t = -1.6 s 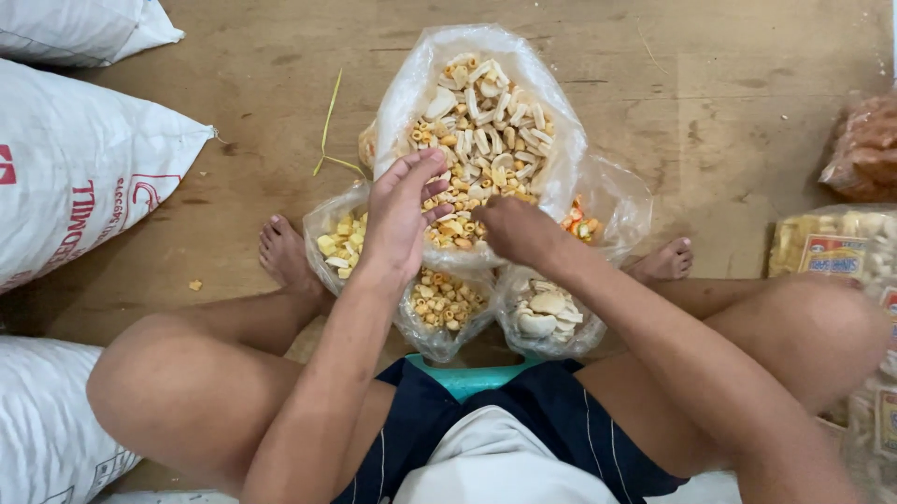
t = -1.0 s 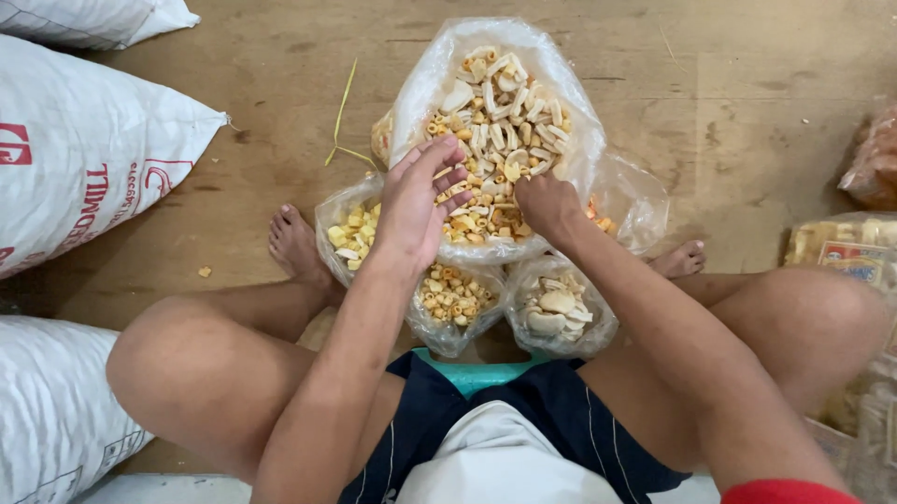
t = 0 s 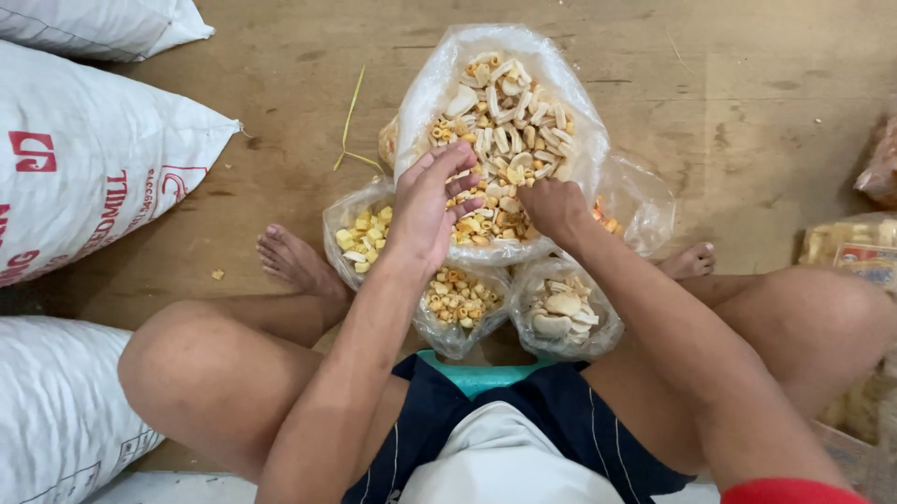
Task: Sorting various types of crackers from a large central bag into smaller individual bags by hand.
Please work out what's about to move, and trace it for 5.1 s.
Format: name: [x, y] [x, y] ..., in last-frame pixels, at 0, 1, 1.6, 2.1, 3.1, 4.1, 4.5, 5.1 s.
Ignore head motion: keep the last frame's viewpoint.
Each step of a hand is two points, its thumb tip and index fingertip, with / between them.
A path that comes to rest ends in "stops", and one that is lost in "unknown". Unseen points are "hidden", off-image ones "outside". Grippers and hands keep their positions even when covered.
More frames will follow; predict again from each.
round pale yellow cracker: hidden [521, 186] [541, 206] [547, 203] [552, 184] [558, 172] [543, 169] [536, 182]
left hand: [467, 146]/[469, 145] [502, 194]/[494, 176] [534, 197]/[541, 205] [540, 189]/[543, 194] [540, 167]/[540, 180] [561, 199]/[526, 142] [550, 193]/[516, 141] [547, 212]/[517, 147]
right hand: [537, 206]/[531, 202] [540, 189]/[527, 183] [556, 208]/[549, 201] [574, 201]/[572, 175] [562, 194]/[574, 183] [569, 175]/[580, 156] [560, 167]/[568, 152] [540, 171]/[538, 146]

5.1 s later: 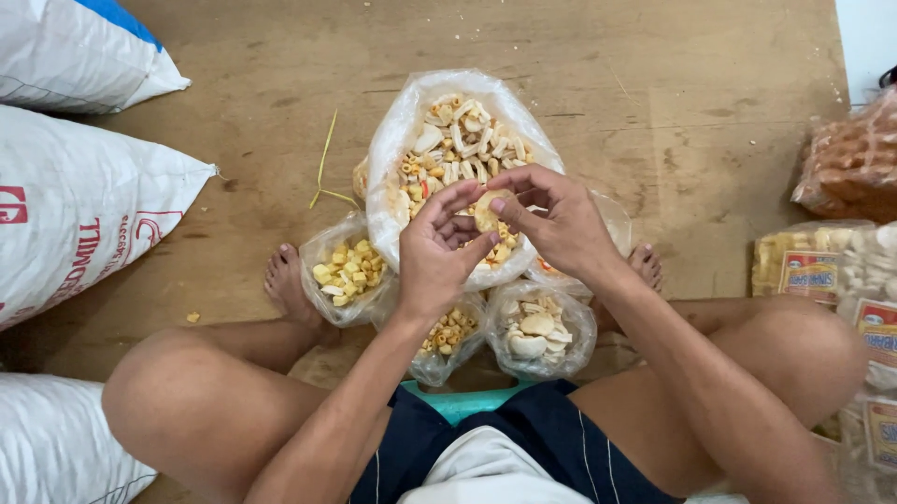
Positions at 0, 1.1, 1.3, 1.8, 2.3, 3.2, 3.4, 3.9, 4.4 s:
round pale yellow cracker: [489, 210] [495, 213] [495, 212] [497, 221] [493, 224] [484, 217] [476, 216] [488, 229] [487, 219]
left hand: [501, 237]/[471, 180] [478, 216]/[469, 181] [482, 221]/[466, 181] [504, 228]/[497, 215] [482, 216]/[494, 207] [475, 214]/[485, 207] [465, 218]/[473, 211] [480, 222]/[478, 214] [471, 207]/[490, 211]
right hand: [490, 200]/[488, 178] [497, 209]/[502, 187] [495, 211]/[495, 188] [500, 227]/[504, 215] [495, 233]/[490, 201] [490, 228]/[484, 195] [482, 231]/[475, 196] [489, 240]/[488, 203] [492, 222]/[507, 204]

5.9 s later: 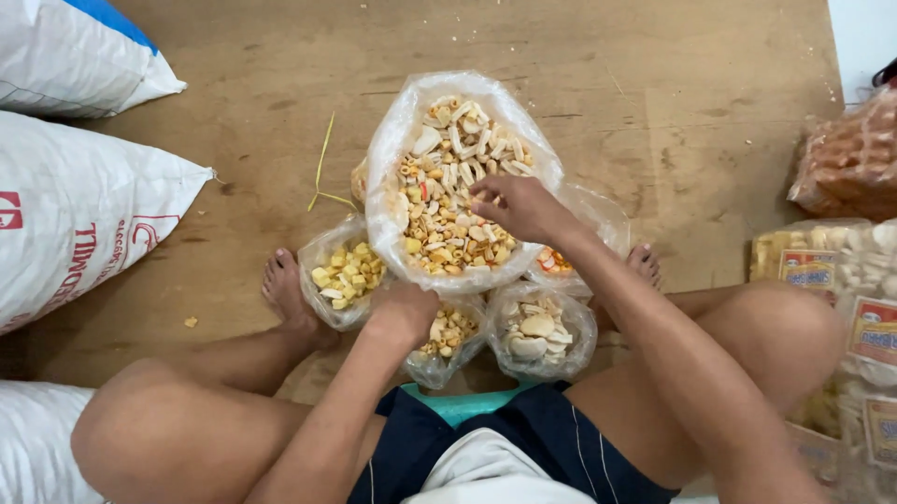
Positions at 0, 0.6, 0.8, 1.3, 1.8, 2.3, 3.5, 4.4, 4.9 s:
left hand: [421, 331]/[424, 312] [422, 292]/[426, 270] [420, 267]/[427, 253] [447, 253]/[451, 252] [444, 245]/[445, 248] [439, 256]/[443, 261] [437, 250]/[440, 242] [445, 249]/[448, 240] [445, 251]/[448, 238]
right hand: [472, 207]/[470, 193] [481, 212]/[479, 215] [488, 218]/[488, 220] [495, 224]/[489, 228] [500, 228]/[486, 221] [498, 237]/[487, 233] [484, 227]/[471, 215] [489, 226]/[482, 221] [497, 241]/[499, 241]

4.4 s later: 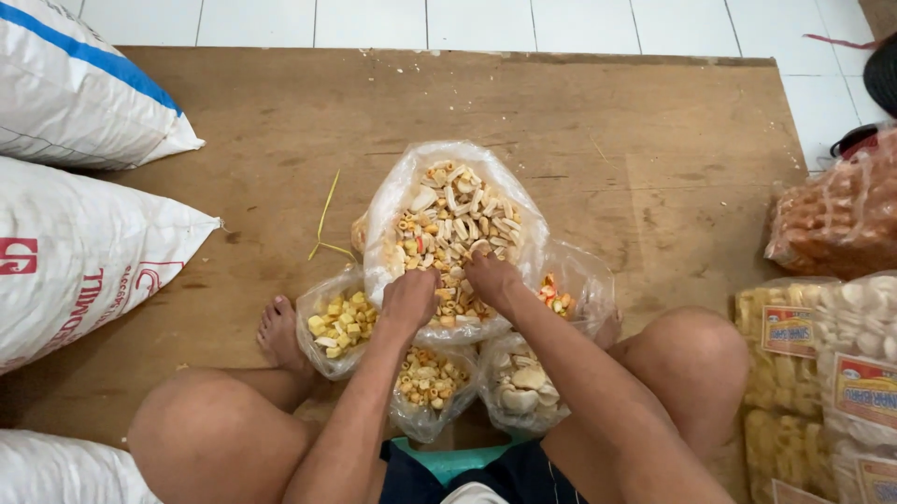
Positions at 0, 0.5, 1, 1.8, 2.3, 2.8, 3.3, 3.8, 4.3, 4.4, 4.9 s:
left hand: [437, 301]/[440, 293] [437, 303]/[440, 291] [437, 302]/[437, 290] [449, 299]/[439, 291] [442, 294]/[441, 282] [437, 292]/[450, 279] [440, 295]/[444, 294] [434, 312]/[445, 305] [444, 308]/[451, 285] [443, 308]/[454, 278] [444, 302]/[448, 285]
right hand: [479, 280]/[473, 275] [488, 294]/[490, 294] [488, 293]/[488, 296] [484, 294]/[483, 294] [483, 293]/[483, 293] [485, 282]/[482, 281] [474, 272]/[474, 265] [507, 243]/[504, 215] [478, 273]/[463, 254] [480, 264]/[464, 250] [482, 285]/[481, 280]

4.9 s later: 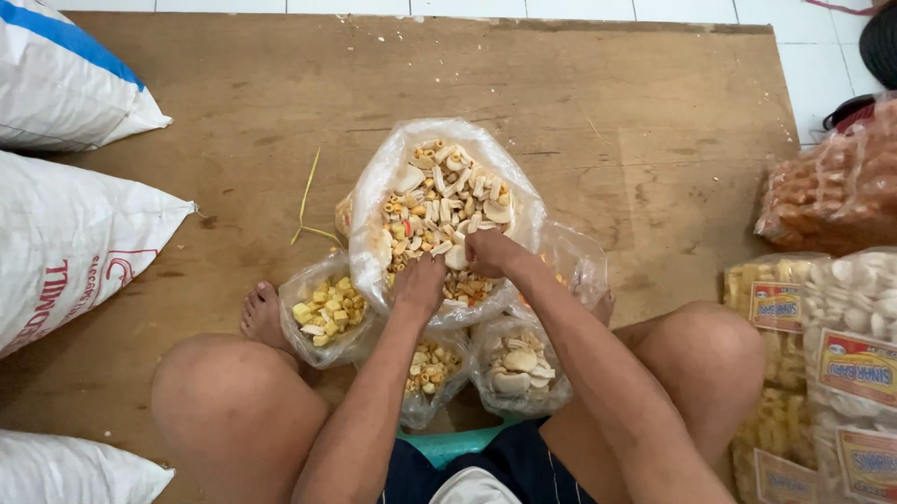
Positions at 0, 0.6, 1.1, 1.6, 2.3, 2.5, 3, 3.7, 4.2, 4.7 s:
small yellow-orange cracker: hidden hidden hidden hidden [426, 236] [424, 233] [453, 256] [480, 256] [471, 253] [467, 252]
left hand: [433, 285]/[437, 267] [432, 286]/[435, 277] [433, 280]/[432, 275] [424, 273]/[422, 266] [428, 253]/[423, 243] [430, 242]/[429, 230] [458, 270]/[440, 244] [472, 278]/[458, 241] [471, 273]/[454, 238] [458, 254]/[450, 237]
right hand: [472, 267]/[471, 262] [466, 266]/[458, 243] [485, 268]/[483, 267] [463, 258]/[455, 238] [437, 244]/[432, 242] [462, 238]/[457, 228] [465, 271]/[466, 251] [489, 260]/[486, 244] [481, 262]/[481, 243] [475, 263]/[473, 239]

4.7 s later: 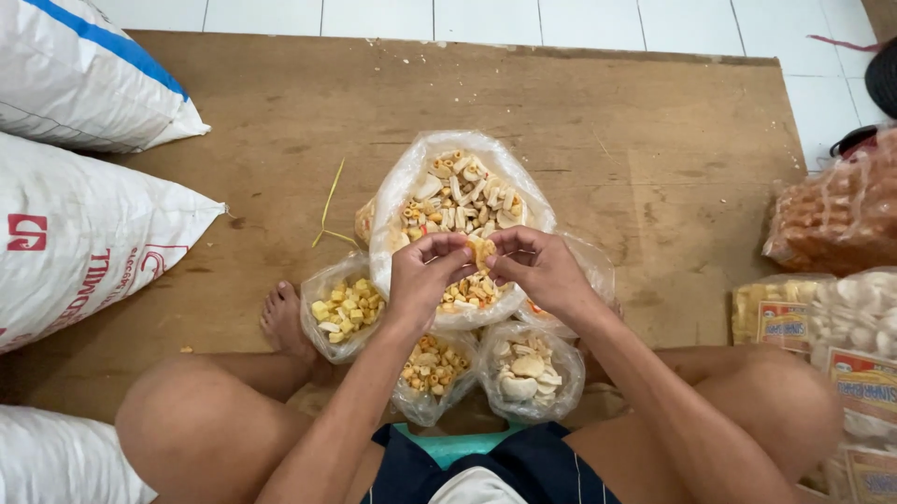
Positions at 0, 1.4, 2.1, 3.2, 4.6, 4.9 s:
left hand: [472, 252]/[465, 236] [472, 239]/[477, 231] [400, 201]/[407, 195] [434, 195]/[434, 189] [446, 303]/[446, 293] [435, 290]/[435, 286]
right hand: [487, 261]/[487, 239] [493, 260]/[493, 238] [481, 296]/[476, 274] [469, 257]/[465, 254] [492, 315]/[483, 305] [498, 315]/[487, 306]

